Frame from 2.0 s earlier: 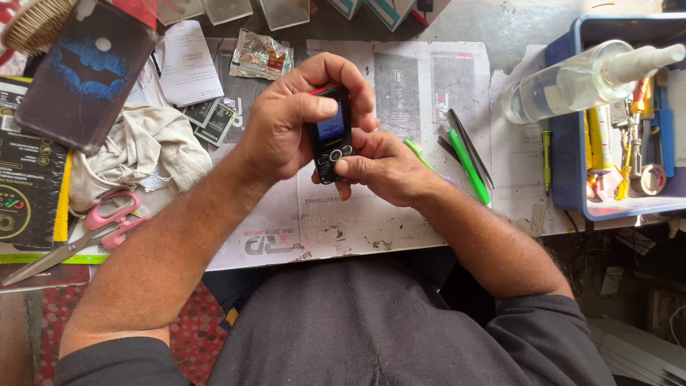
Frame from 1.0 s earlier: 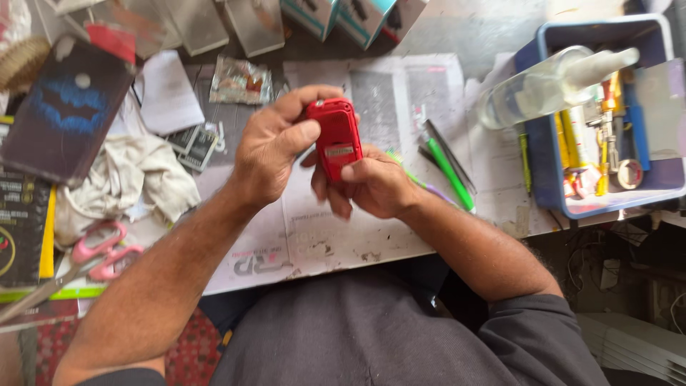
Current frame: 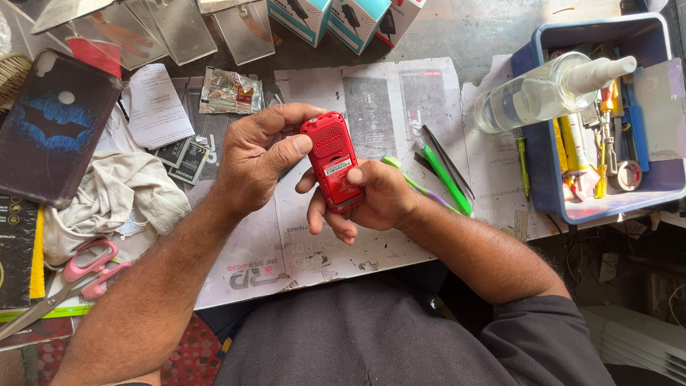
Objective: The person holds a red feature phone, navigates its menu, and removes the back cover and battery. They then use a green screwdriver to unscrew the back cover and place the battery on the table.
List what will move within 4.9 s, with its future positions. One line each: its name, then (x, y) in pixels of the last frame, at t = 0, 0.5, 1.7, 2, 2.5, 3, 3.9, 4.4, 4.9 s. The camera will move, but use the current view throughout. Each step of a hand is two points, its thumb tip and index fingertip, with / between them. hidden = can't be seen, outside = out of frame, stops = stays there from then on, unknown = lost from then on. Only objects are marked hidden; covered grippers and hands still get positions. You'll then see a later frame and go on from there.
red and black feature phone: (332, 161) (330, 164) (328, 164) (328, 163) (329, 166) (330, 145) stops
left hand: (305, 142)/(319, 118) (304, 120)/(312, 132) (292, 122)/(312, 132) (292, 122)/(312, 132) (287, 132)/(313, 138) (300, 127)/(302, 99) (304, 131)/(321, 115) (297, 122)/(319, 117) (296, 119)/(316, 119)
right hand: (353, 172)/(303, 188) (354, 165)/(295, 184) (354, 155)/(294, 175) (354, 155)/(294, 175) (359, 158)/(299, 177) (362, 160)/(317, 134) (341, 172)/(322, 141) (345, 174)/(324, 140) (349, 170)/(325, 140)

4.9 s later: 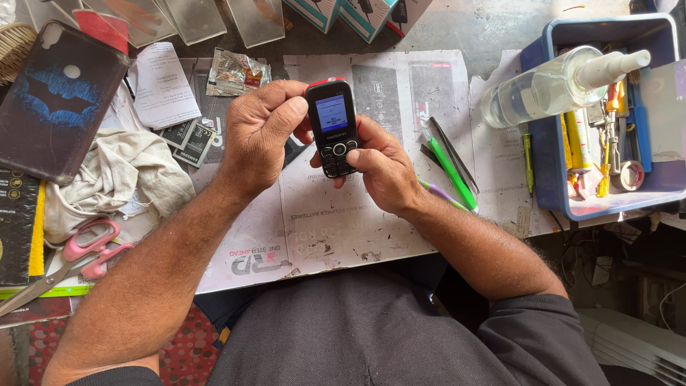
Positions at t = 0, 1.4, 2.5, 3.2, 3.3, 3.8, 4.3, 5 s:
left hand: (298, 101)/(319, 102) (300, 101)/(321, 102) (301, 105)/(322, 104) (302, 105)/(323, 103) (302, 105)/(322, 104) (318, 124)/(328, 105) (325, 128)/(330, 107) (333, 141)/(334, 103)

